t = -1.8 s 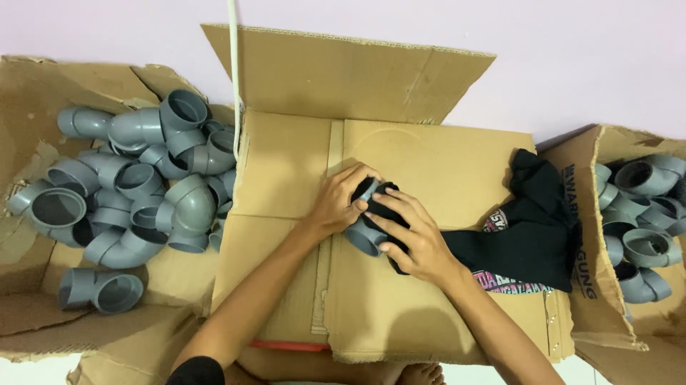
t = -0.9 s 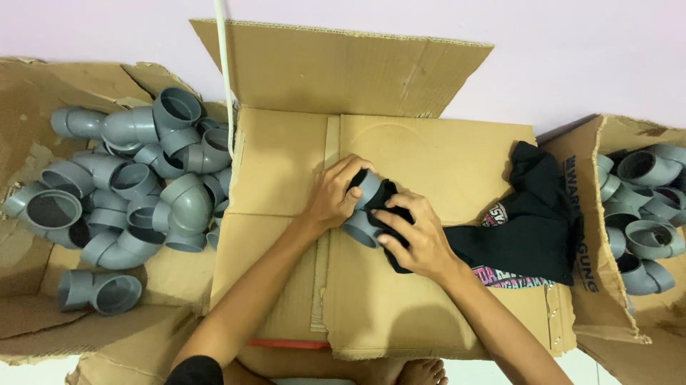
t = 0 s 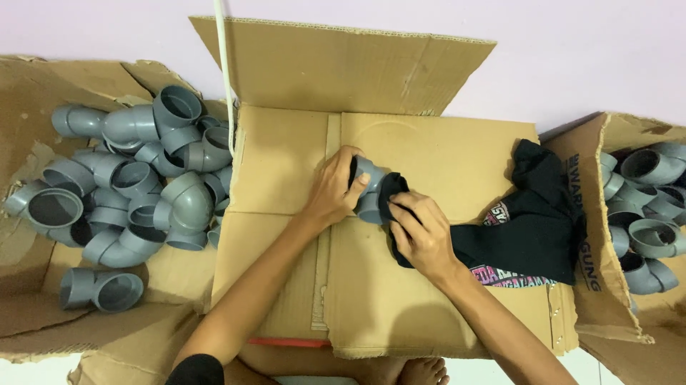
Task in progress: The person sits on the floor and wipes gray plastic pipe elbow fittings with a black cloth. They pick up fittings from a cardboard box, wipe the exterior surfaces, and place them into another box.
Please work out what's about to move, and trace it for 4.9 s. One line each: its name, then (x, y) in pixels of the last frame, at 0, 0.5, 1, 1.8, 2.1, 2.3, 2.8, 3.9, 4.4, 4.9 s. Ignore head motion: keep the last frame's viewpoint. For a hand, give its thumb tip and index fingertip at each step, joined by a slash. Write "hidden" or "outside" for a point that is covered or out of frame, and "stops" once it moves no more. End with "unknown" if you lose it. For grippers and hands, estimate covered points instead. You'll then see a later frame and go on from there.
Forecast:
gray plastic pipe elbow: (371, 191) (373, 199) (376, 199) (373, 184) (370, 185) (371, 185) (367, 205) (367, 224) (371, 221) (372, 218)
left hand: (369, 172)/(364, 158) (384, 190)/(371, 172) (384, 188)/(369, 174) (363, 171)/(371, 157) (365, 177)/(371, 159) (363, 175)/(370, 158) (369, 170)/(387, 169) (378, 178)/(392, 180) stops
right hand: (391, 212)/(387, 206) (396, 211)/(391, 215) (397, 204)/(403, 196) (394, 211)/(393, 185) (380, 230)/(374, 204) (383, 236)/(380, 198) (377, 228)/(378, 196) (378, 245)/(374, 215) (390, 222)/(387, 196) (393, 213)/(386, 193)

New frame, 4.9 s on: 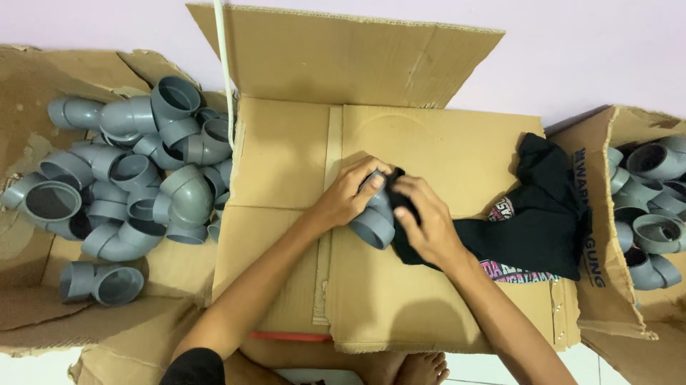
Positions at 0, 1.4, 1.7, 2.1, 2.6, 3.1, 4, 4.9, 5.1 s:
left hand: (381, 175)/(392, 173) (377, 185)/(395, 169) (376, 180)/(397, 158) (378, 179)/(399, 154) (375, 173)/(393, 169) (373, 175)/(388, 144) (375, 170)/(386, 145) (366, 168)/(385, 151) (369, 174)/(386, 153)
right hand: (397, 208)/(390, 187) (392, 223)/(382, 201) (390, 224)/(381, 202) (379, 231)/(374, 207) (391, 216)/(385, 195) (373, 220)/(366, 192) (388, 193)/(372, 169) (379, 222)/(368, 197) (379, 215)/(371, 196)

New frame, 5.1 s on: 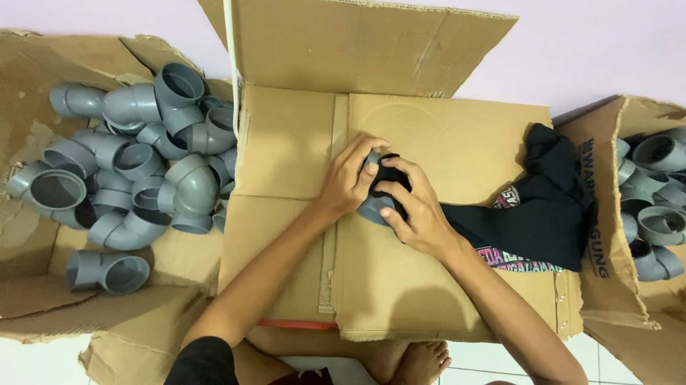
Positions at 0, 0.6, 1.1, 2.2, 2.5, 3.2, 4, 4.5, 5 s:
gray plastic pipe elbow: (375, 198) (375, 197) (375, 190) (374, 171) (379, 171) (379, 185) (373, 193) stops
left hand: (376, 164)/(392, 143) (378, 165)/(394, 143) (375, 158)/(386, 141) (363, 143)/(366, 136) (363, 144)/(367, 141) (379, 150)/(387, 136) (376, 150)/(392, 147) stops
right hand: (386, 205)/(377, 187) (389, 208)/(381, 192) (395, 195)/(382, 179) (398, 185)/(400, 176) (398, 182)/(408, 181) (404, 186)/(401, 164) (397, 198)/(387, 172) (396, 197)/(388, 172) (387, 209)/(378, 188)

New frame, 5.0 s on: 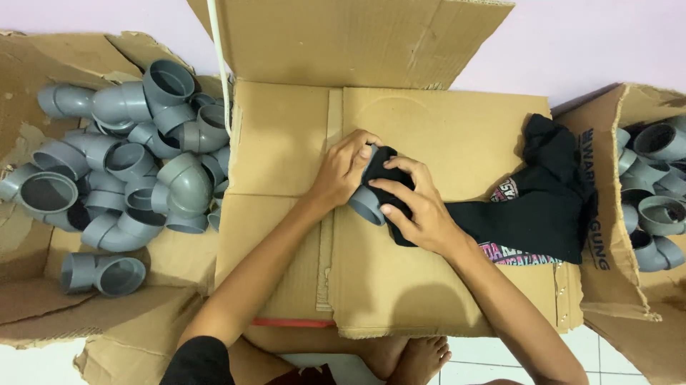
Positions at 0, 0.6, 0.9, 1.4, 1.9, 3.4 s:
left hand: (367, 143)/(385, 142) (373, 144)/(390, 141) (372, 147)/(390, 143) (371, 146)/(384, 142) (371, 166)/(392, 153) (356, 150)/(377, 137)
right hand: (383, 204)/(373, 183) (392, 195)/(378, 181) (394, 192)/(383, 181) (393, 198)/(385, 166) (380, 216)/(367, 181) (395, 192)/(380, 165)

